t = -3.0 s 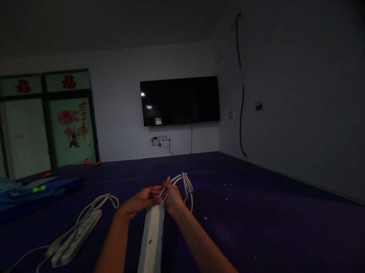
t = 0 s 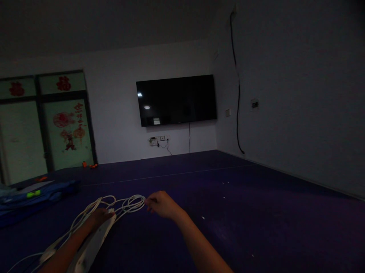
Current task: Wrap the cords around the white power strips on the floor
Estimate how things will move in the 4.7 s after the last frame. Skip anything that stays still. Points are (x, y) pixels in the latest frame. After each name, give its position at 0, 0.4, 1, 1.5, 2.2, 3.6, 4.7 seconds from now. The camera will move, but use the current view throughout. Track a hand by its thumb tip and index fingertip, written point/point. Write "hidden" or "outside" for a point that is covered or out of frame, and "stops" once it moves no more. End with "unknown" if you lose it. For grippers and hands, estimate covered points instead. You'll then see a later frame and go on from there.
right hand: (145, 201)/(144, 210) (151, 201)/(151, 207) (182, 247)/(175, 227) (180, 252)/(172, 236) (181, 252)/(171, 237) (179, 254)/(172, 257) (180, 255)/(173, 260)

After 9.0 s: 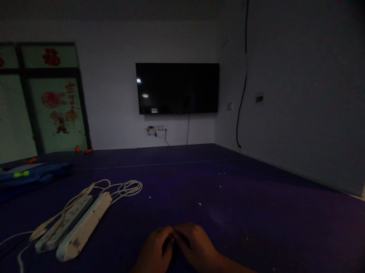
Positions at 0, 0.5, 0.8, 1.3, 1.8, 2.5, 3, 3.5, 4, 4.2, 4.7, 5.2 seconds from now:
left hand: (169, 240)/(177, 239) (169, 241)/(177, 238) (171, 241)/(178, 240) (171, 238)/(177, 242) (170, 238)/(176, 243) (172, 237)/(176, 243) (171, 238)/(176, 242) (172, 237)/(176, 241) (172, 238)/(176, 244) (172, 238)/(176, 242) (171, 238)/(176, 241) (150, 193)/(154, 188)
right hand: (174, 235)/(171, 243) (174, 236)/(171, 243) (176, 236)/(172, 244) (177, 240)/(173, 244) (178, 242)/(173, 245) (177, 242)/(173, 246) (177, 242)/(173, 245) (177, 241)/(171, 244) (177, 242)/(172, 245) (177, 243)/(173, 246) (176, 241)/(170, 244) (177, 237)/(168, 231)

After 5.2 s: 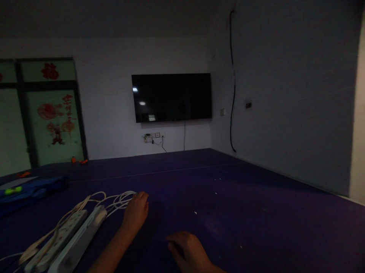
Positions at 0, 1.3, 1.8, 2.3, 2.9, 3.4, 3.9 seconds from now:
white power strip with cord: (79, 242) (81, 237) (159, 226) (139, 216) (140, 227) (144, 228) (143, 225)
left hand: (145, 204)/(149, 199) (122, 169)/(125, 166) (129, 153)/(127, 152) (135, 152)/(134, 150) (141, 154)/(139, 152) (155, 159)/(155, 152) (157, 155)/(154, 151)
right hand: (172, 249)/(163, 243) (170, 248)/(165, 250) (182, 162)/(183, 151) (157, 174)/(174, 144) (176, 158)/(180, 144) (191, 152)/(192, 143) (190, 155)/(184, 147)

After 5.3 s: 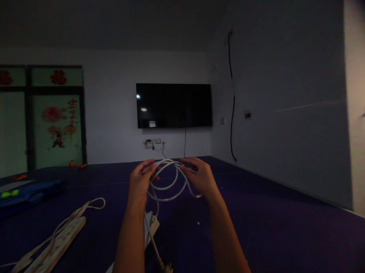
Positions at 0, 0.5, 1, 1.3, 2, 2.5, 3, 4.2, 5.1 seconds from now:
white power strip with cord: (147, 231) (149, 232) (151, 235) (152, 239) (144, 257) (147, 255) (145, 251) (152, 251) (125, 267)
left hand: (159, 164)/(155, 160) (163, 165)/(159, 161) (160, 165)/(155, 162) (151, 164)/(146, 164) (161, 175)/(158, 169) (159, 166)/(158, 173) (133, 161)/(133, 173) (143, 156)/(143, 162) (171, 162)/(169, 163)
right hand: (181, 167)/(179, 161) (176, 173)/(174, 169) (176, 174)/(176, 173) (176, 175)/(177, 173) (177, 173)/(177, 172) (179, 173)/(178, 170) (178, 176)/(177, 175) (172, 180)/(164, 176) (168, 180)/(168, 184)

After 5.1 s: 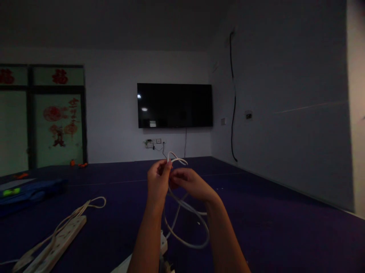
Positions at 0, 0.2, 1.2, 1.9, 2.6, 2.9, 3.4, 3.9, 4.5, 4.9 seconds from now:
white power strip with cord: (127, 266) (127, 265) (131, 264) (158, 247) (154, 248) (123, 268) (127, 266) (138, 260) (108, 259) (108, 255)
left hand: (172, 162)/(170, 163) (177, 164)/(177, 164) (182, 205)/(186, 204) (169, 169)/(169, 173) (144, 158)/(143, 165) (157, 158)/(155, 165) (176, 162)/(178, 168) (198, 208)/(195, 211) (136, 172)/(138, 179) (133, 165)/(135, 169)
right hand: (169, 180)/(169, 184) (173, 169)/(171, 179) (195, 159)/(188, 163) (213, 172)/(209, 176) (199, 180)/(202, 188) (194, 168)/(195, 175) (192, 168)/(192, 175) (221, 156)/(218, 161) (243, 163)/(239, 168) (216, 168)/(213, 170)

